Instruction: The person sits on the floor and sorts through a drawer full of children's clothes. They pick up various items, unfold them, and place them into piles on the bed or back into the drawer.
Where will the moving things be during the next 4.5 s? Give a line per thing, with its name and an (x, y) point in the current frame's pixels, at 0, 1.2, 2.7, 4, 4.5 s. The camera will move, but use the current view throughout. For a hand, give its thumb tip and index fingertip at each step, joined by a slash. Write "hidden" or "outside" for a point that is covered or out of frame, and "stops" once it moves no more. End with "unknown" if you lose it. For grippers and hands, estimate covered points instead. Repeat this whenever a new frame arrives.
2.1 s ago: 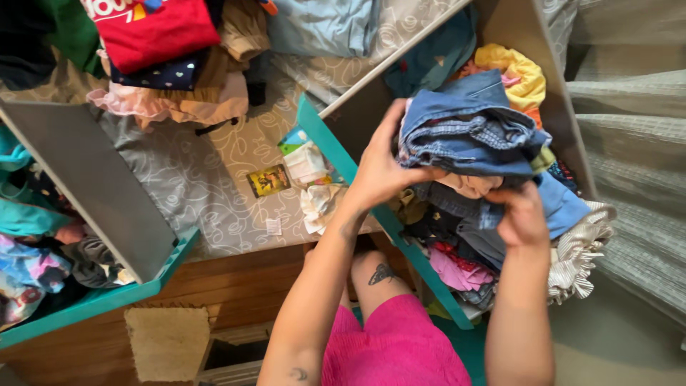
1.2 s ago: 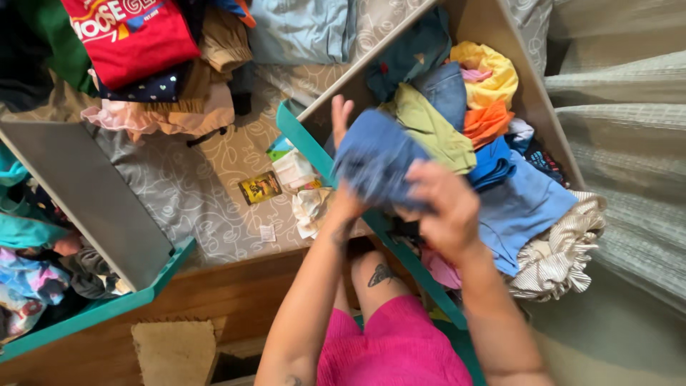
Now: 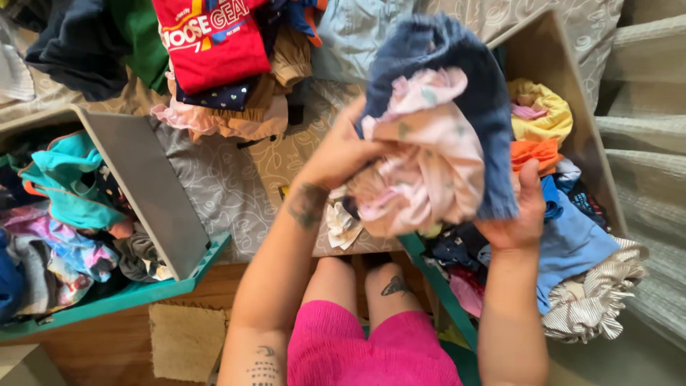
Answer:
bundle of denim and pink clothes: (434, 139) (379, 37) stops
blue denim skirt: hidden (471, 165) (429, 234) (441, 211) (445, 220)
left hand: (400, 147)/(401, 95) (412, 154)/(410, 108) (376, 245)/(403, 169) (385, 143)/(366, 156) (392, 209)/(387, 168)
right hand: (535, 167)/(491, 135) (476, 190)/(484, 173) (436, 302)/(435, 274) (506, 165)/(504, 138) (539, 191)/(522, 193)

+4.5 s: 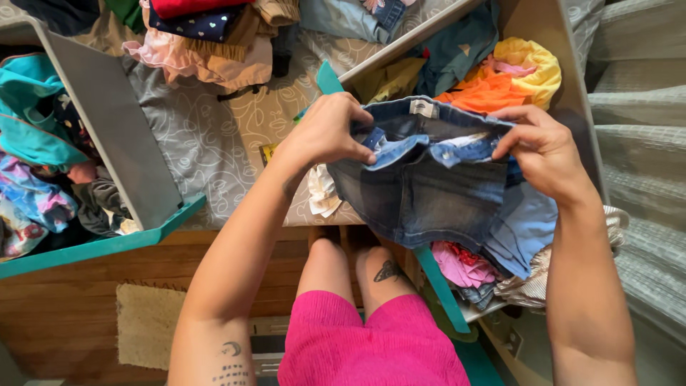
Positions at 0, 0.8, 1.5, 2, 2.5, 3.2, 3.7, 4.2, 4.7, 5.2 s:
blue denim skirt: (420, 177) (422, 177) (337, 131) (202, 35) outside stops
orange printed garment: (485, 93) (485, 93) (485, 93) (485, 93) (485, 93) (529, 87) (437, 52) (428, 35) (422, 34) (422, 34)
olive green garment: (314, 134) (314, 134) (314, 134) (314, 134) (314, 134) (365, 132) (367, 87) (345, 100) stops
blue garment with black print: (502, 166) (502, 166) (502, 166) (502, 166) (502, 166) (502, 166) (502, 166) (502, 166) (454, 147) (452, 153)
navy printed garment: hidden hidden hidden hidden hidden hidden hidden (410, 102) (424, 111) (416, 112)
left hand: (367, 161)/(365, 119) (382, 143)/(366, 105) (308, 155)/(307, 124) outside (240, 35)/outside (392, 191)/(387, 138) (351, 101)/(350, 81) (405, 147)/(419, 120) (410, 122)/(418, 85) (419, 122)/(409, 92)
right hand: (515, 152)/(498, 152) (515, 146)/(512, 141) (320, 187)/(320, 144) (348, 154)/(360, 127) (417, 129)/(420, 81) (529, 134)/(537, 114) (453, 63)/(470, 59) (423, 69)/(438, 32) (463, 131)/(489, 103) (467, 132)/(477, 121)

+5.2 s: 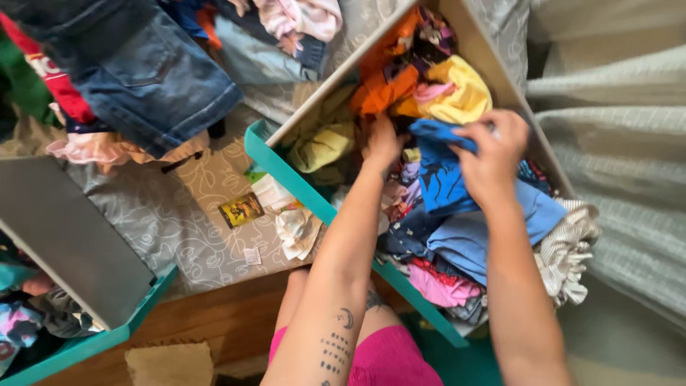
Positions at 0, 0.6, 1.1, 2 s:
blue garment with black print: (445, 166) (571, 250) (155, 116) (109, 99)
navy printed garment: (399, 123) (375, 234) (54, 241) (46, 83)
yellow garment: (456, 91) (431, 111) (363, 127) (363, 127)
left hand: (404, 133)/(387, 106) (344, 208)/(379, 183) outside outside
right hand: (454, 145)/(462, 134) (574, 205)/(569, 186) (214, 24)/(194, 7) (148, 96)/(145, 45)

